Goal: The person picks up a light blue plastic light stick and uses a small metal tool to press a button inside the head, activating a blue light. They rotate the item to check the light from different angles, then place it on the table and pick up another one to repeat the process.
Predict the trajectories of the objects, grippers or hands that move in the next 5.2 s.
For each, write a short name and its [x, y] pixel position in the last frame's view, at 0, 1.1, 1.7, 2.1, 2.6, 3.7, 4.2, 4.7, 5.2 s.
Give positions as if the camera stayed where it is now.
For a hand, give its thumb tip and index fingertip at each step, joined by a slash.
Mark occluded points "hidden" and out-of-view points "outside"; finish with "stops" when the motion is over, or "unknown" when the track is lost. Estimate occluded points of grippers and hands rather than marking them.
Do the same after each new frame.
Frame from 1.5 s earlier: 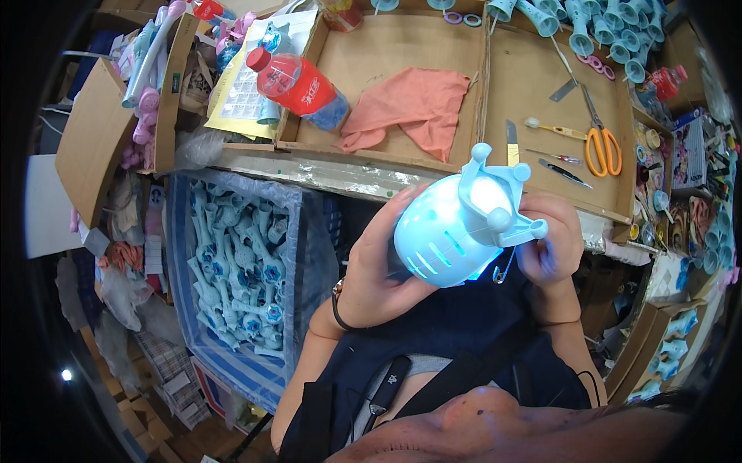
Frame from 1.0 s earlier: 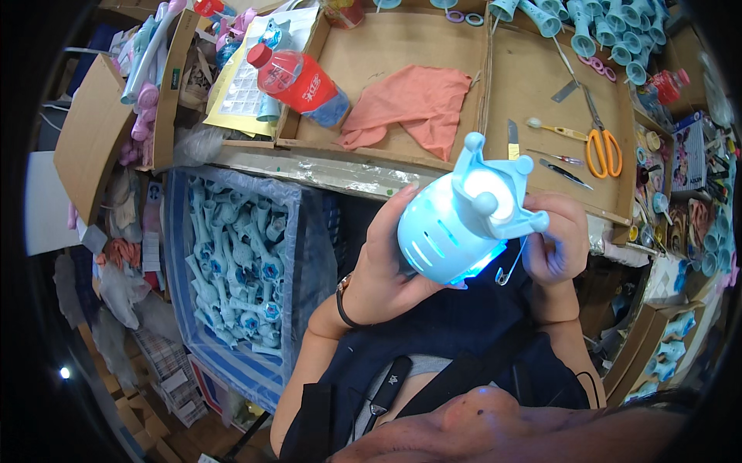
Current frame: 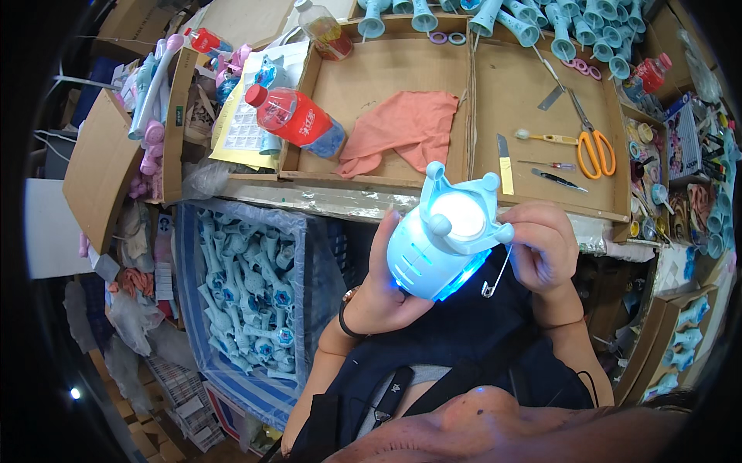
light blue crown-topped light stick: [442, 245] [458, 245] [478, 247] [479, 245] [481, 243] [478, 248] stops
metal safety pin: [500, 272] [516, 282] [534, 291] [535, 293] hidden [512, 307] [514, 302] [515, 298] [511, 305]
left hand: [435, 288]/[389, 210] [457, 319]/[411, 203] [467, 320]/[427, 207] unknown
right hand: [498, 231]/[505, 226] [513, 236]/[523, 232] [540, 246]/[548, 230] [540, 239]/[551, 228] [528, 230]/[550, 232] [526, 253]/[543, 240] [528, 253]/[547, 246] [529, 243]/[547, 240] [526, 249]/[543, 238]

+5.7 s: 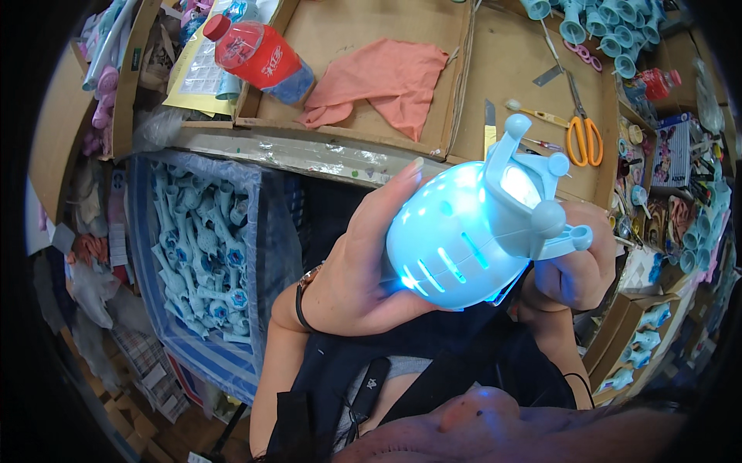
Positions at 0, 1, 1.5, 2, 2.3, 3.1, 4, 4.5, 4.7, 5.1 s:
light blue crown-topped light stick: [466, 234] [463, 248] [466, 248] [467, 247] [467, 245] [465, 239] [466, 238] [441, 213] [392, 197] [370, 199]
metal safety pin: [506, 294] [508, 307] [511, 305] [510, 306] [508, 303] [507, 297] [506, 289] [505, 284] [528, 276] [518, 255]
left hand: [444, 302]/[413, 174] [442, 305]/[413, 187] [443, 303]/[414, 192] [442, 308]/[415, 187] [444, 309]/[417, 183] [444, 309]/[415, 181] [444, 312]/[413, 180] [413, 287]/[389, 158] [322, 196]/[414, 135] [297, 159]/[375, 122]
right hand: [522, 244]/[547, 229] [516, 250]/[536, 240] [513, 250]/[537, 242] [519, 249]/[540, 245] [520, 249]/[542, 243] [521, 254]/[540, 241] [530, 258]/[538, 255] [529, 252]/[537, 252] [537, 230]/[554, 242] [527, 220]/[543, 222]

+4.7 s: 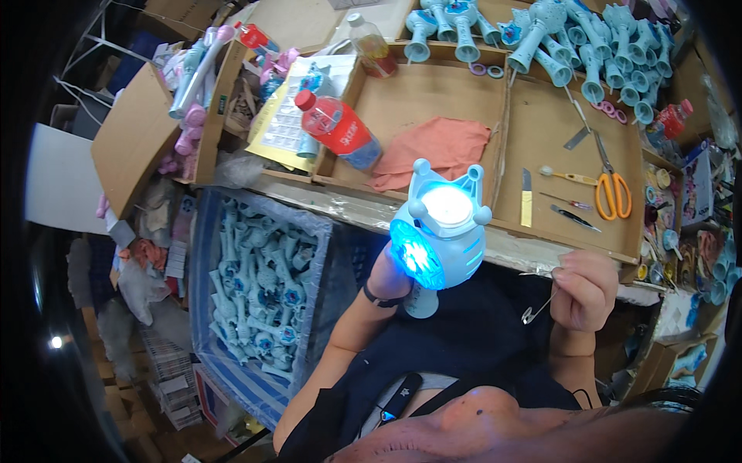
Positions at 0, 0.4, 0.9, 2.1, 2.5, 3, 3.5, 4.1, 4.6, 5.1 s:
light blue crown-topped light stick: [437, 243] [422, 248] [412, 256] [423, 264] [424, 266] [420, 275] [417, 276] [419, 277] [413, 275] [430, 264]
metal safety pin: [540, 306] [536, 292] [540, 290] [560, 271] [567, 271] [564, 275] [561, 279] [557, 282] [555, 284] [553, 289]
left hand: [387, 237]/[456, 198] [368, 212]/[429, 189] [399, 226]/[431, 206] [373, 226]/[440, 216] [371, 231]/[432, 213] [379, 234]/[428, 209] [372, 235]/[421, 206] [366, 237]/[416, 206] [382, 240]/[416, 204] [394, 247]/[417, 203]
right hand: [550, 269]/[559, 275] [545, 264]/[554, 262] [545, 264]/[553, 262] [553, 263]/[561, 259] [557, 263]/[565, 259] [556, 265]/[563, 261] [554, 267]/[560, 262] [553, 265]/[559, 262] [551, 266]/[557, 263] [545, 266]/[551, 263]

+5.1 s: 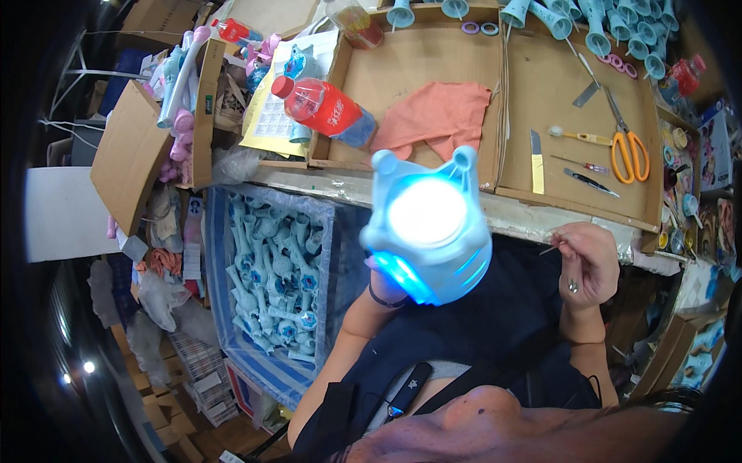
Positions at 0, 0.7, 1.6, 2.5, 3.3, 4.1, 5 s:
light blue crown-topped light stick: [431, 248] [446, 211] [440, 198] [447, 204] [452, 252] hidden [444, 219]
metal safety pin: [569, 269] [526, 255] [505, 232] [496, 224] [499, 287] [512, 293] [492, 230]
left hand: [388, 234]/[413, 180] [443, 254]/[395, 173] [427, 212]/[408, 160] [465, 249]/[394, 179] [467, 311]/[409, 200] unknown
right hand: [559, 241]/[565, 241] [553, 233]/[547, 220] [538, 219]/[531, 206] [498, 224]/[504, 217] [504, 254]/[498, 245] [507, 262]/[505, 251] [498, 229]/[497, 221]

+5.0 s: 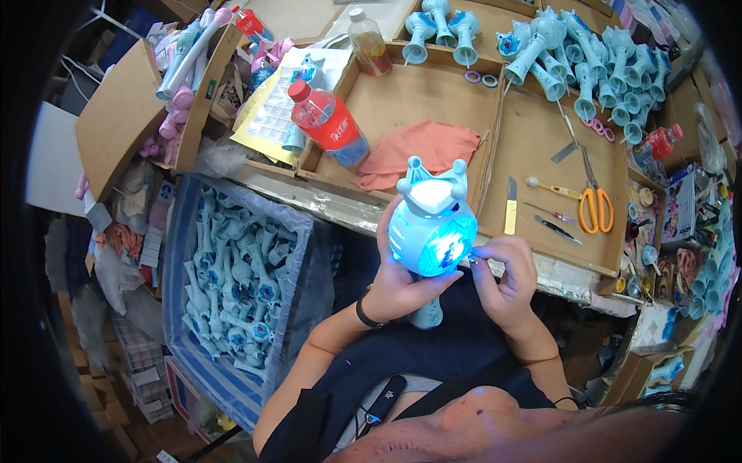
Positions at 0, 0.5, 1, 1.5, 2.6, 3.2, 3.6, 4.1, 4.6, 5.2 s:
light blue crown-topped light stick: [431, 243] [430, 237] [508, 273] [566, 275] [450, 257] [463, 213] [437, 203] [436, 209] [433, 210] [438, 215]
metal safety pin: [473, 258] [477, 248] [534, 270] [580, 287] hidden [522, 206] [483, 199] [473, 192] [476, 197] [514, 196]
left hand: [452, 280]/[400, 196] [451, 276]/[398, 197] [520, 319]/[487, 230] [562, 329]/[557, 227] [467, 342]/[429, 189] [412, 173]/[480, 179] [396, 163]/[469, 170] [395, 170]/[463, 174] [403, 173]/[473, 178] [416, 175]/[493, 195]
right hand: [477, 258]/[479, 250] [471, 247]/[475, 240] [518, 265]/[523, 257] [560, 267]/[568, 256] [486, 252]/[489, 239] [507, 226]/[513, 215] [493, 224]/[505, 212] [496, 221]/[511, 213] [512, 229]/[516, 215] [548, 229]/[553, 212]

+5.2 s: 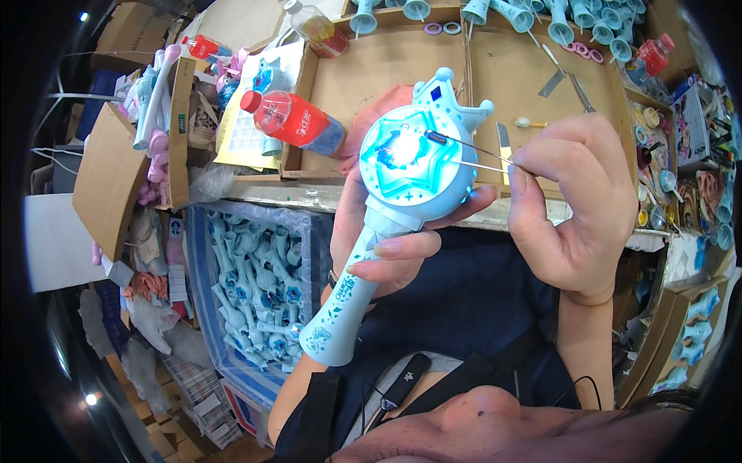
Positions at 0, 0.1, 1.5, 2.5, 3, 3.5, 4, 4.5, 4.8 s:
light blue crown-topped light stick: [403, 191] [405, 189] [421, 190] [436, 206] [432, 212] [432, 214] [428, 215] stops
metal safety pin: [473, 153] [468, 161] [465, 165] [489, 231] [489, 242] [484, 252] [480, 249] [478, 248] [479, 243]
left hand: [370, 154]/[460, 154] [371, 154]/[459, 151] [356, 163]/[436, 147] [392, 221]/[432, 173] [387, 243]/[441, 188] [388, 247]/[441, 192] [396, 254]/[436, 198] [396, 247]/[437, 197] [397, 248]/[435, 192]
right hand: [527, 183]/[525, 163] [522, 189]/[520, 170] [489, 187]/[492, 175] [504, 221]/[501, 201] [500, 231]/[500, 212] [502, 234]/[501, 215] [501, 238]/[502, 217] [503, 240]/[500, 221] [504, 232]/[502, 219]

